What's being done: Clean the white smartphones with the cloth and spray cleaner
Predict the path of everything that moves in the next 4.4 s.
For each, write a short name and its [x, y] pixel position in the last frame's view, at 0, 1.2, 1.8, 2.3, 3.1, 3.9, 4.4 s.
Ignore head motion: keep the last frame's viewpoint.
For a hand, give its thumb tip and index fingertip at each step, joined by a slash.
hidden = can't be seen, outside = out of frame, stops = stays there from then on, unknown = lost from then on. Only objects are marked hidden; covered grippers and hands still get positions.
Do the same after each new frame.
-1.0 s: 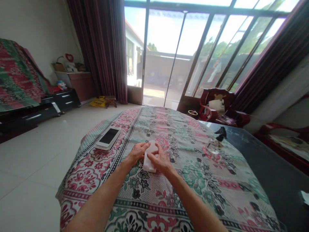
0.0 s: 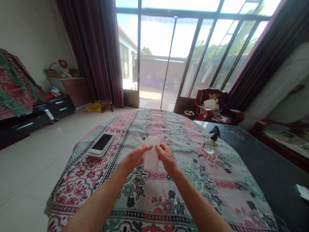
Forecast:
white cloth: [152, 153] [168, 159] [170, 153] [173, 158] [165, 154] [160, 152] [160, 152]
left hand: [153, 145]/[156, 146] [166, 144]/[170, 148] [172, 146]/[172, 149] [175, 153]/[175, 155] [161, 138]/[168, 139] [157, 140]/[162, 138] [157, 140]/[163, 139]
right hand: [156, 145]/[155, 147] [177, 151]/[175, 153] [179, 144]/[180, 143] [181, 144]/[181, 145] [169, 153]/[169, 151] [210, 141]/[221, 140] [208, 137]/[208, 137]

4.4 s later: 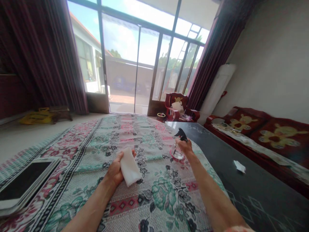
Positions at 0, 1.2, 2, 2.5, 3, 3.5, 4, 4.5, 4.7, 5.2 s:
white cloth: [129, 167] [128, 162] [125, 160] [122, 158] [121, 157] [128, 162] stops
clear spray bottle with black nozzle: [179, 147] [145, 192] [149, 191] [151, 194] [152, 194] [150, 184] [156, 170] [180, 149] [178, 148] [179, 144]
left hand: [125, 152]/[132, 150] [122, 148]/[129, 146] [116, 146]/[123, 144] [112, 145]/[119, 143] [111, 147]/[117, 143] [119, 148]/[128, 146] stops
right hand: [177, 139]/[176, 138] [133, 180]/[132, 176] [135, 180]/[134, 177] [137, 186]/[135, 181] [138, 188]/[135, 183] [139, 172]/[137, 167] [148, 158]/[147, 152] [175, 140]/[179, 137] [174, 147]/[176, 144] [173, 146]/[179, 140]

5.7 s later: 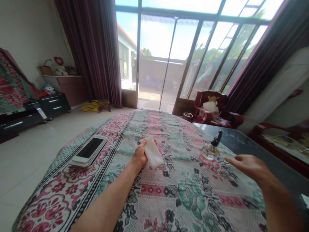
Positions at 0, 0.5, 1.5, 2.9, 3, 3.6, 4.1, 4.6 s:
white cloth: [153, 152] [160, 159] [177, 159] [173, 159] [173, 159] [173, 159] [170, 155] [167, 154]
small white smartphone: [90, 148] [90, 148] [90, 148] [91, 147] [94, 147] [131, 159] [150, 160] [154, 162]
left hand: [146, 139]/[153, 138] [156, 142]/[164, 146] [129, 140]/[130, 132] [91, 155]/[88, 143] [92, 155]/[90, 143] [126, 167]/[129, 153] [151, 169]/[148, 154] [156, 178]/[152, 155]
right hand: [221, 156]/[228, 159] [162, 154]/[156, 151] [159, 150]/[159, 142] [102, 146]/[105, 137] [105, 146]/[108, 137] [142, 164]/[141, 152] [176, 160]/[173, 153] [168, 159]/[169, 152]

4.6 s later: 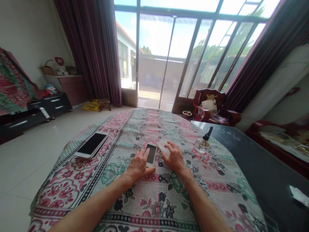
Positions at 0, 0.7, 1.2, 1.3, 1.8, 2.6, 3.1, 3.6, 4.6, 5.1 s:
white cloth: [164, 148] [170, 145] [164, 153] [161, 154] [157, 148] [158, 150] [159, 149] [160, 149] [161, 146] [159, 146]
small white smartphone: [151, 155] [155, 156] [155, 157] [154, 159] [154, 159] [153, 158] [155, 155] [156, 154] [159, 151] [158, 152]
left hand: [152, 168]/[149, 149] [155, 170]/[154, 154] [155, 169]/[155, 156] [155, 169]/[155, 158] [159, 170]/[154, 153] [155, 166]/[153, 157] [158, 167]/[154, 158] [155, 164]/[157, 162] [159, 165]/[159, 165] [158, 166]/[159, 165]
right hand: [163, 152]/[164, 146] [174, 145]/[171, 143] [166, 147]/[163, 147] [165, 148]/[164, 146] [157, 156]/[156, 149] [158, 155]/[158, 152] [159, 153]/[157, 149] [160, 153]/[158, 148] [161, 147]/[159, 144] [159, 145]/[155, 143]

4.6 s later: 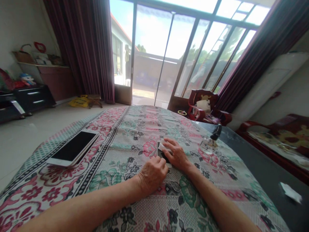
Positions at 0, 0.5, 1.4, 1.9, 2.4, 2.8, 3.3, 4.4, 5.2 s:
white cloth: [163, 147] [161, 147] [156, 145] [156, 143] [156, 147] [156, 141] stops
right hand: [164, 149]/[162, 146] [162, 146]/[158, 144] [157, 146]/[154, 148] [156, 143]/[154, 143] [156, 148]/[155, 151] [156, 143]/[155, 143] [159, 141]/[157, 142] [161, 142]/[159, 143] [159, 144]/[158, 145]

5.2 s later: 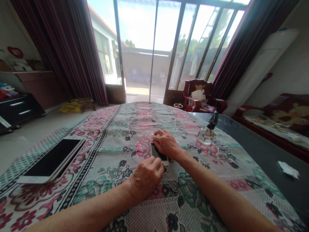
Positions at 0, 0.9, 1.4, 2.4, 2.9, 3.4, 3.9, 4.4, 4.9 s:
white cloth: [153, 139] [163, 142] [163, 140] [163, 143] [161, 137] [161, 143] [164, 146] [163, 142] [163, 145]
left hand: [159, 169]/[160, 170] [159, 168]/[160, 170] [159, 169]/[160, 171] [158, 168]/[159, 172] [159, 169]/[159, 173] [160, 166]/[159, 168] [157, 164]/[157, 166] [156, 162]/[157, 163] [156, 162]/[156, 160]
right hand: [154, 140]/[152, 142] [164, 144]/[162, 145] [164, 142]/[162, 144] [165, 147]/[163, 149] [162, 138]/[160, 141] [164, 142]/[160, 143] [166, 147]/[161, 147] [165, 142]/[160, 142] [165, 146]/[161, 147]

